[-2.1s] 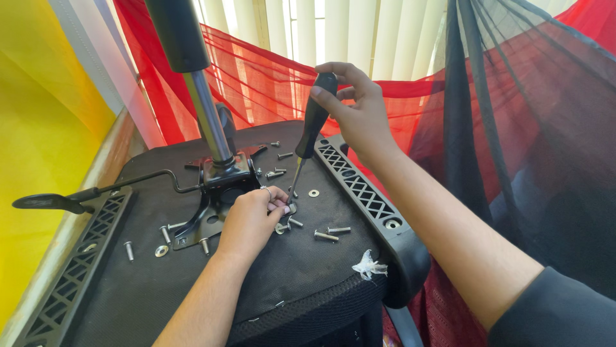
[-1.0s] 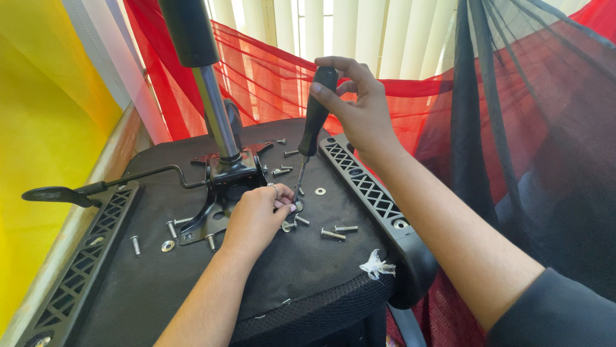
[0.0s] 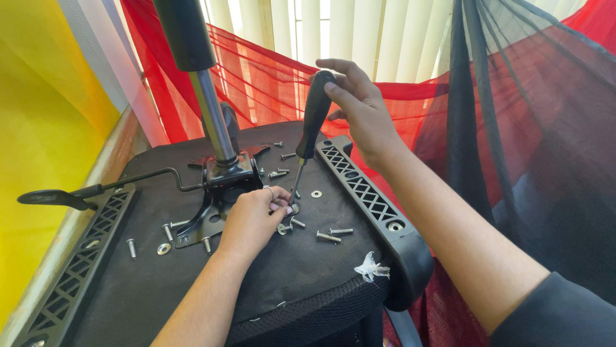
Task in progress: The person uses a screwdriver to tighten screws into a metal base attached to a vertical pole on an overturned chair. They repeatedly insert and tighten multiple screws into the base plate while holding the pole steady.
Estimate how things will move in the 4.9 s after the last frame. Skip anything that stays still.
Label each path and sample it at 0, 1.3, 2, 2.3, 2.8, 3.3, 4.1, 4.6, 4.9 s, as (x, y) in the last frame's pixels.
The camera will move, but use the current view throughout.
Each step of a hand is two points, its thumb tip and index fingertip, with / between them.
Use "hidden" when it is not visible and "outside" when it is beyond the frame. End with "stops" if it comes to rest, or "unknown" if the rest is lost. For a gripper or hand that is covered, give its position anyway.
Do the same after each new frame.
right hand: (330, 88)/(322, 68) (329, 83)/(321, 71) (328, 82)/(324, 72) (328, 82)/(329, 76) (336, 84)/(329, 73) (331, 89)/(324, 66) (320, 85)/(317, 71) (310, 88)/(307, 65) (303, 88)/(311, 68)

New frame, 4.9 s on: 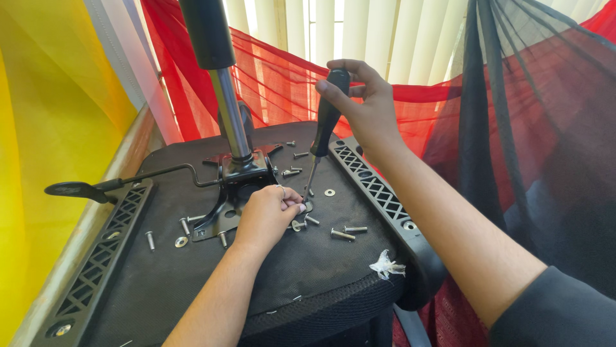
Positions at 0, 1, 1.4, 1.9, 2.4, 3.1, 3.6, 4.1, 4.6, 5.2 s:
left hand: (303, 208)/(300, 201) (302, 208)/(299, 202) (304, 209)/(300, 201) (305, 207)/(304, 197) (301, 207)/(299, 198) (296, 206)/(295, 201) (296, 206)/(291, 202) (292, 208)/(287, 203) (293, 206)/(287, 202) (296, 205)/(292, 199)
right hand: (321, 88)/(328, 69) (331, 81)/(325, 62) (324, 89)/(331, 69) (339, 85)/(343, 69) (345, 85)/(337, 67) (335, 94)/(341, 75) (340, 90)/(332, 71) (348, 102)/(346, 76) (342, 98)/(341, 81) (336, 91)/(338, 76)

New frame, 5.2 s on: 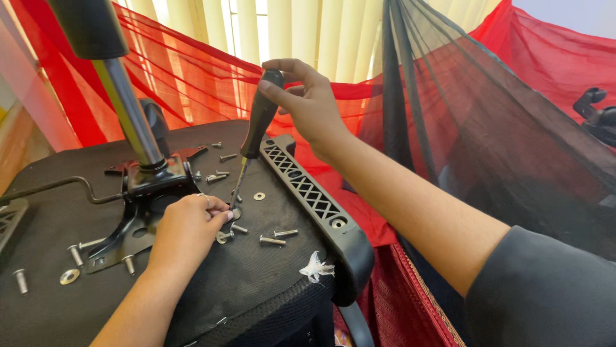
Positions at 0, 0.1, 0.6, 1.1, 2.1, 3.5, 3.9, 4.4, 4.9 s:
black-handled screwdriver: (256, 132) (251, 130) (249, 131) (249, 132) (233, 130) (239, 130) (237, 131) stops
left hand: (229, 216)/(225, 209) (230, 216)/(227, 208) (229, 213)/(229, 208) (224, 190)/(210, 205) (233, 198)/(237, 190) (248, 190)/(236, 192) (249, 190)/(233, 191) (239, 182)/(237, 185) (243, 184)/(235, 188)
right hand: (261, 85)/(264, 69) (258, 87)/(255, 66) (251, 84)/(250, 59) (239, 83)/(245, 59) (228, 76)/(218, 58) (228, 71)/(227, 59) (218, 76)/(232, 62) (220, 67)/(223, 55) (229, 74)/(224, 58)

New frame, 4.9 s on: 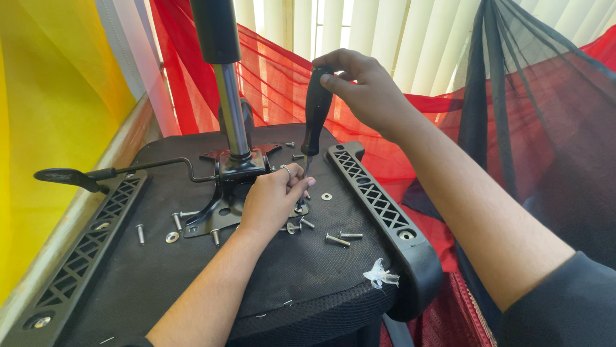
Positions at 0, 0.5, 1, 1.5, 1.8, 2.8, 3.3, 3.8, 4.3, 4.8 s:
right hand: (320, 80)/(315, 66) (320, 74)/(314, 54) (323, 81)/(317, 57) (312, 75)/(315, 63) (308, 79)/(314, 69) (323, 79)/(320, 62) (319, 81)/(322, 71) (301, 85)/(308, 70) (295, 86)/(289, 67) (311, 75)/(302, 63)

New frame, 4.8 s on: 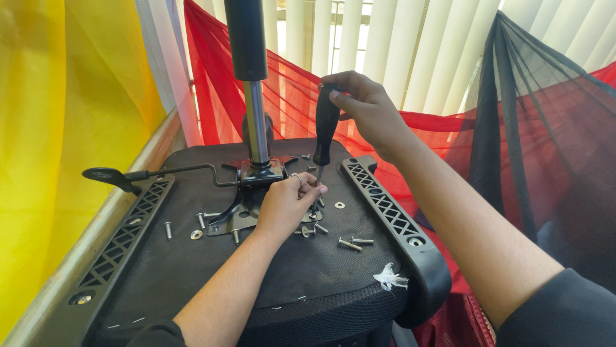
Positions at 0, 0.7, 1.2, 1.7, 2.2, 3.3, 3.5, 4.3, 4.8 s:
black-handled screwdriver: (324, 141) (327, 141) (330, 142) (340, 142) (341, 142) (334, 140) stops
right hand: (329, 93)/(321, 82) (337, 95)/(328, 83) (342, 98)/(333, 82) (328, 141)/(377, 86) (326, 149)/(336, 133) (325, 152)/(335, 138) (335, 147)/(337, 134) (333, 148)/(348, 119) (339, 153)/(352, 117)

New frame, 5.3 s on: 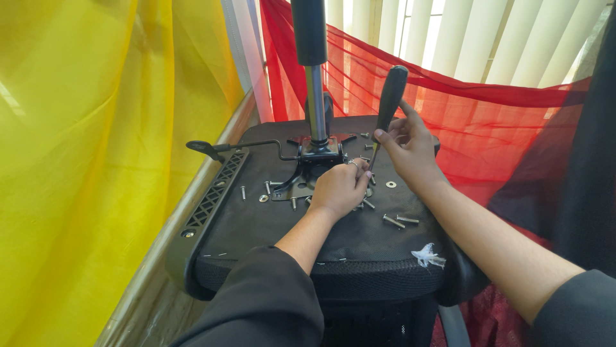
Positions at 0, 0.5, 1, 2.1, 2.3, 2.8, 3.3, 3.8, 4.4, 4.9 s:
left hand: (368, 173)/(367, 170) (372, 176)/(365, 174) (366, 175)/(370, 173) (374, 178)/(364, 177) (375, 175)/(368, 171) (374, 177)/(366, 176) (375, 180)/(366, 180) (354, 159)/(358, 168) (389, 190)/(382, 189) (372, 191)/(375, 188)
right hand: (376, 135)/(399, 99) (371, 131)/(389, 114) (377, 128)/(396, 101) (379, 126)/(384, 113) (381, 125)/(384, 106) (380, 128)/(393, 105) (379, 126)/(384, 111) (373, 127)/(378, 119) (381, 121)/(384, 109) (380, 125)/(390, 107)

